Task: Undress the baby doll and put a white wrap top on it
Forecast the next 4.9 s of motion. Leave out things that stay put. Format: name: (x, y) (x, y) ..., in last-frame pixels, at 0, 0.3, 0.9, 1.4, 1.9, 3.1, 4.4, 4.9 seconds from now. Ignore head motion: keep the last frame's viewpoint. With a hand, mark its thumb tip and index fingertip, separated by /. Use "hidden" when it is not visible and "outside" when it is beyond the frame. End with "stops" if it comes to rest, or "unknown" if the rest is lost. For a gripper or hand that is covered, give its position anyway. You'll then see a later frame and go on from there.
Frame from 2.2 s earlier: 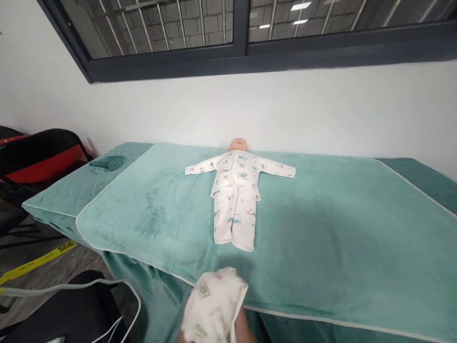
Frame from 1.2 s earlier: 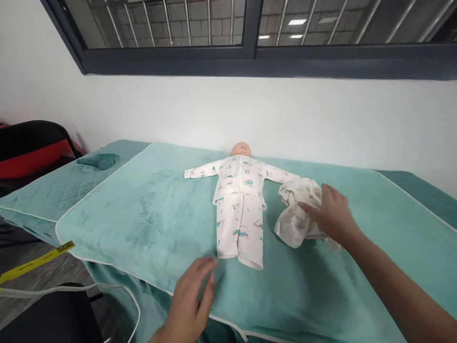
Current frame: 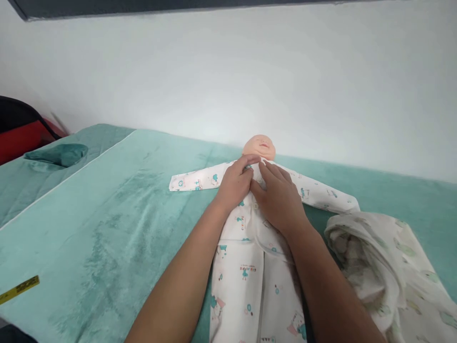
left hand: (250, 173)/(263, 160) (253, 172)/(264, 160) (244, 182)/(261, 180) (245, 183)/(262, 180) (245, 184)/(262, 181) (248, 184)/(264, 182) (264, 198)/(263, 206) (264, 200)/(263, 206)
right hand: (253, 181)/(254, 166) (254, 182)/(264, 163) (250, 208)/(249, 184) (253, 207)/(254, 184) (256, 203)/(256, 187) (263, 201)/(260, 186) (263, 215)/(270, 223) (271, 214)/(276, 224)

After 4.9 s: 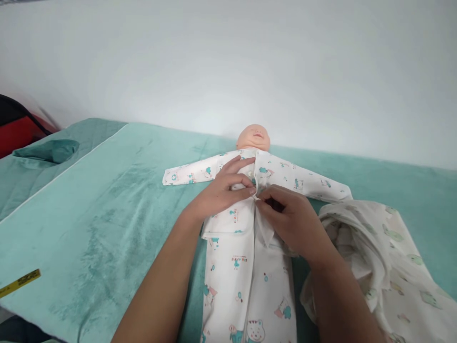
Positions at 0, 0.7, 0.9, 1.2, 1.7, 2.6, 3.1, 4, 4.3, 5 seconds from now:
white baby shirt with teal print: (252, 192) (252, 192) (252, 192) (253, 192) (258, 189) (245, 186) (252, 191) stops
left hand: (255, 191)/(254, 197) (254, 188)/(246, 197) (255, 187)/(245, 198) (255, 192)/(256, 177) (249, 183)/(246, 178) (184, 177)/(189, 160) (209, 166)/(216, 158) (235, 169)/(237, 159) (230, 168)/(233, 159) (204, 166)/(210, 158)
right hand: (262, 205)/(267, 214) (258, 198)/(254, 204) (258, 194)/(257, 201) (268, 188)/(270, 196) (303, 188)/(294, 188) (300, 191)/(300, 192) (327, 187)/(330, 196) (286, 196)/(282, 178) (287, 197)/(285, 178) (259, 184)/(252, 168)

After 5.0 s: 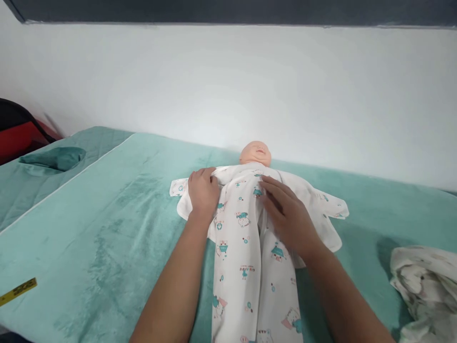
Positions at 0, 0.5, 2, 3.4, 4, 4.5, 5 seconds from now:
baby doll: (253, 212) (253, 212) (260, 210) (261, 206) stops
left hand: (211, 178)/(216, 170) (210, 175)/(210, 172) (204, 180)/(212, 174) (209, 184)/(215, 169) (215, 182)/(221, 173) (208, 182)/(215, 175) (222, 186)/(234, 167)
right hand: (265, 198)/(258, 183) (223, 179)/(223, 180) (227, 177)/(223, 175) (302, 188)/(292, 179) (301, 188)/(290, 180) (310, 188)/(301, 179) (307, 187)/(300, 178)

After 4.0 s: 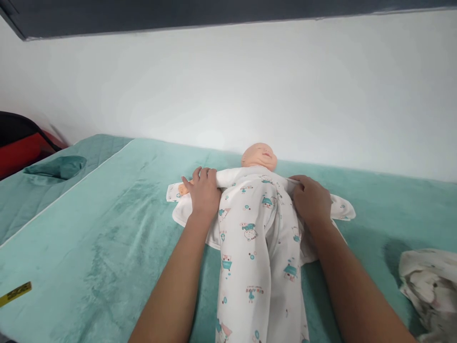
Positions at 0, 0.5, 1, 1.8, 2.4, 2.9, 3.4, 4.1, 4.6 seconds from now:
baby doll: (257, 210) (257, 210) (257, 210) (247, 205) (231, 194) (238, 201) (242, 206) stops
white baby shirt with teal print: (260, 209) (260, 208) (260, 207) (286, 214) (282, 215) (289, 220) (282, 221) stops
white baby pants with teal print: (260, 264) (260, 264) (260, 264) (260, 264) (260, 264) (260, 264) (260, 264) (246, 262) (247, 269)
left hand: (211, 186)/(218, 176) (204, 186)/(211, 178) (217, 190)/(229, 170) (290, 194)/(287, 186) (263, 177)/(266, 169) (291, 192)/(289, 182) (240, 180)/(240, 174) (253, 187)/(237, 197) (250, 184)/(235, 194)
right hand: (300, 189)/(289, 181) (310, 188)/(300, 179) (306, 187)/(300, 179) (308, 188)/(295, 180) (314, 191)/(305, 183) (325, 178)/(329, 173) (309, 175)/(301, 169) (250, 196)/(268, 198) (251, 196)/(272, 202)

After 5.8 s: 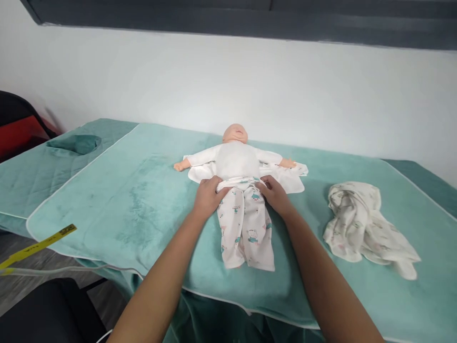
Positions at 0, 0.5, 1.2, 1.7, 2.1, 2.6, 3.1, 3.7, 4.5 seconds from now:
white baby pants with teal print: (245, 224) (246, 229) (244, 238) (240, 239) (240, 230) (247, 244) (228, 277) (223, 214) (198, 203)
left hand: (229, 188)/(223, 189) (223, 201)/(221, 204) (227, 228)/(222, 230) (229, 283)/(234, 225) (227, 245)/(235, 213) (219, 256)/(241, 232) (190, 259)/(198, 237) (233, 207)/(225, 168) (202, 188)/(195, 171)
right hand: (256, 186)/(261, 187) (256, 199)/(267, 202) (249, 246)/(257, 221) (248, 275)/(254, 230) (256, 243)/(253, 225) (267, 247)/(255, 241) (271, 246)/(268, 219) (221, 44)/(268, 75) (230, 179)/(227, 176)

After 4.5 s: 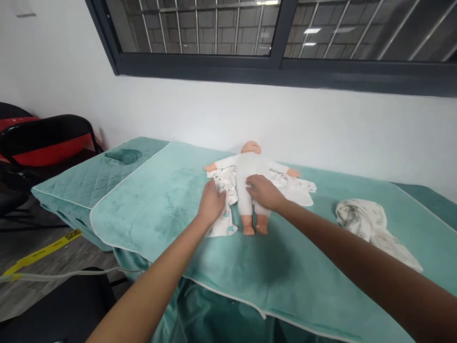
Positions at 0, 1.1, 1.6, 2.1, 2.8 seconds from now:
baby doll: (251, 176) (249, 162) (217, 153) (191, 152) (191, 157)
white baby shirt with teal print: (280, 187) (280, 187) (280, 187) (280, 187) (265, 190)
white baby pants with teal print: (222, 205) (220, 189) (220, 189) (220, 189) (223, 195)
left hand: (228, 191)/(222, 179) (232, 161)/(241, 163) unknown
right hand: (248, 188)/(245, 186) (248, 146)/(246, 154) (221, 136)/(218, 144) unknown

